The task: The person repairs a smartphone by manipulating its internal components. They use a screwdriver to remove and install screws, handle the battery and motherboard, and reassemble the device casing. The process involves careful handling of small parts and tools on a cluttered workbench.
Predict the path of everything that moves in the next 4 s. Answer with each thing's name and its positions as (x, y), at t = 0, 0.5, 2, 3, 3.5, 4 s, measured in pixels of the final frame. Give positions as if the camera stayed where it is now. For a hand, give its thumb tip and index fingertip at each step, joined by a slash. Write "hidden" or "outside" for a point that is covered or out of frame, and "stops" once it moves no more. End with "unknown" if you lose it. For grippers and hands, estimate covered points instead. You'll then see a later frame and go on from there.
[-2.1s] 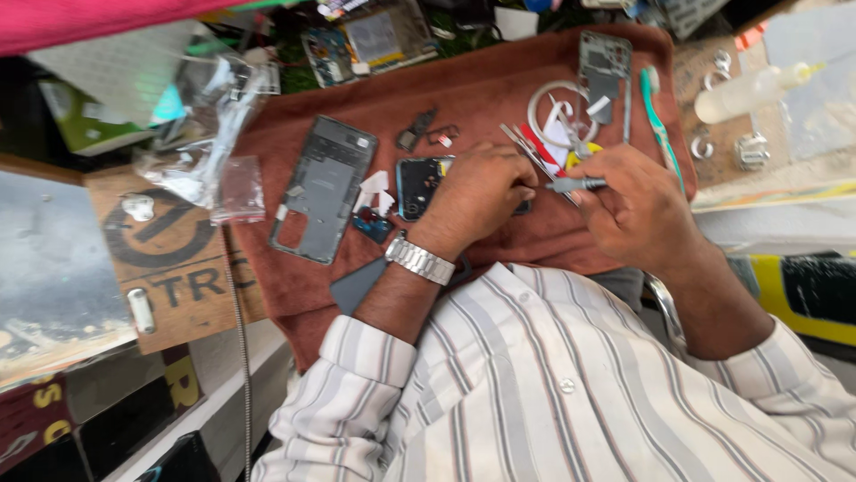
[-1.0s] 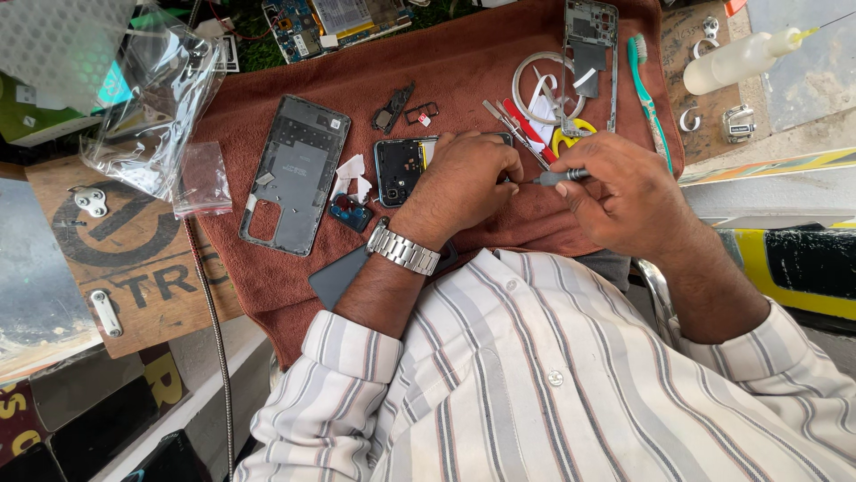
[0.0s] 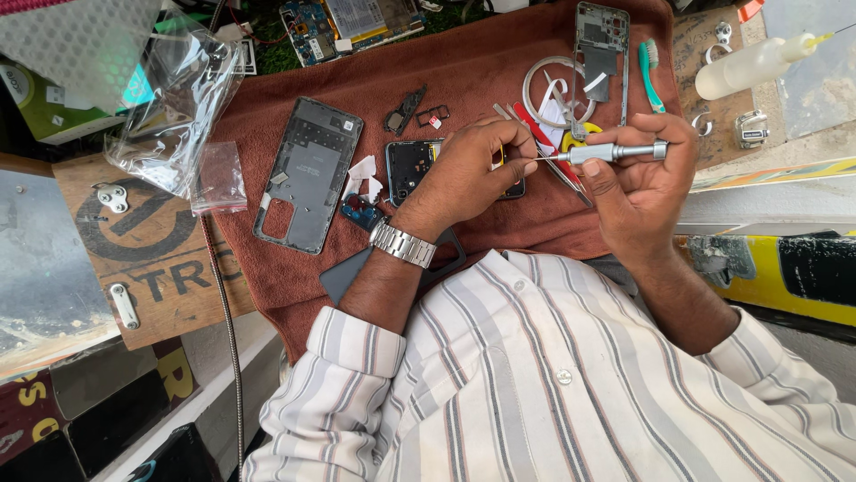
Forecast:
silver precision screwdriver: (609, 153) (600, 155) (539, 187) (528, 185) (522, 188) (532, 182)
left hand: (535, 167)/(524, 158) (534, 177)/(530, 167) (476, 139)/(487, 121) (272, 177)/(248, 169) (285, 100)/(278, 116) (469, 130)/(467, 130)
right hand: (592, 162)/(642, 126) (580, 167)/(634, 127) (545, 183)/(535, 165) (534, 193)/(525, 153) (528, 189)/(525, 171) (538, 190)/(540, 181)

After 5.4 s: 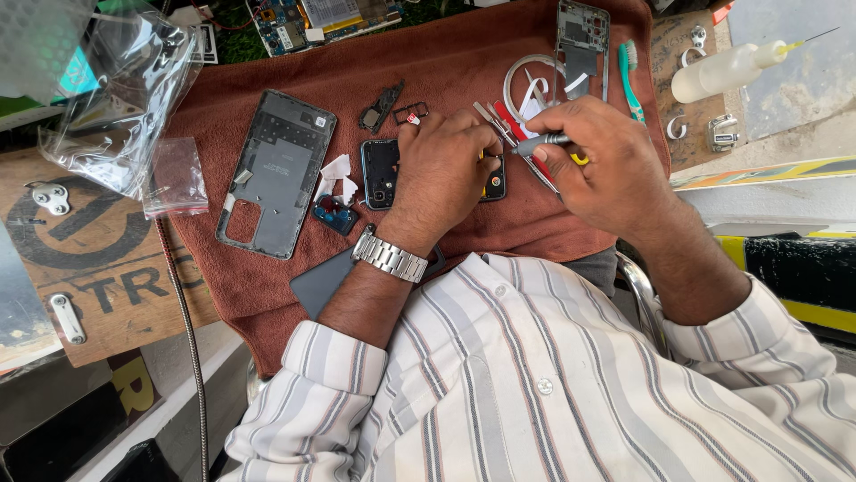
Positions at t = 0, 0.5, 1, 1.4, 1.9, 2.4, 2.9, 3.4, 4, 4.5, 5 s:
silver precision screwdriver: (542, 142) (530, 141) (515, 138) (513, 140) (488, 139) (497, 142) (495, 145) (509, 138) (430, 118) (410, 121) (411, 121)
left hand: (494, 170)/(492, 156) (492, 181)/(493, 151) (491, 178)/(492, 147) (472, 165)/(475, 139) (229, 205)/(211, 206) (253, 190)/(226, 181) (300, 140)/(298, 147) (352, 144)/(347, 141) (377, 150)/(369, 150) (370, 153)/(366, 152) (368, 159)/(367, 155)
right hand: (541, 151)/(535, 126) (537, 152)/(520, 131) (531, 143)/(511, 119) (525, 137)/(507, 105) (486, 136)/(471, 102) (500, 131)/(520, 129) (505, 139)/(480, 118) (506, 140)/(504, 130) (422, 109)/(422, 97) (401, 120)/(400, 107) (408, 124)/(410, 106)

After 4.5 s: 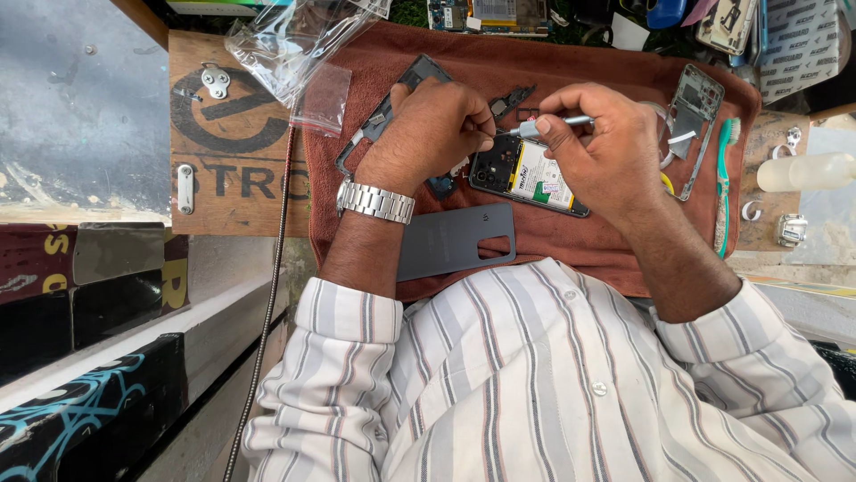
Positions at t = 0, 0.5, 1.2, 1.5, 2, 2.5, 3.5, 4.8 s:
silver precision screwdriver: (548, 125) (544, 126) (517, 122) hidden hidden hidden hidden (524, 121)
left hand: (489, 144)/(486, 141) (484, 148)/(484, 144) (470, 147)/(481, 141) (420, 111)/(409, 103) (361, 148)/(320, 113) (361, 143)/(323, 103) (462, 132)/(461, 128) (477, 152)/(476, 143)
right hand: (542, 120)/(544, 109) (541, 128)/(548, 113) (506, 135)/(505, 116) (494, 121)/(495, 103) (487, 123)/(481, 101) (484, 138)/(470, 111) (485, 132)/(478, 115) (522, 124)/(514, 98)

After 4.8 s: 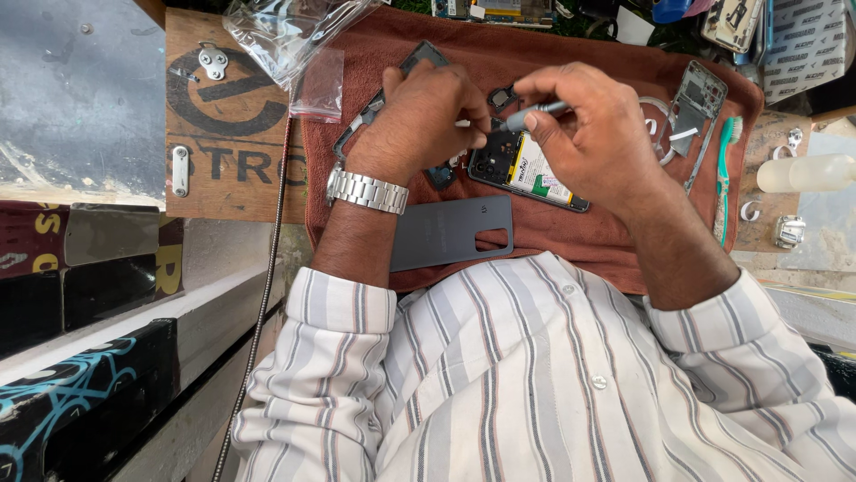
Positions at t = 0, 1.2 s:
left hand: (481, 145)/(480, 136) (361, 70)/(354, 65)
right hand: (528, 117)/(522, 89) (508, 130)/(501, 102)

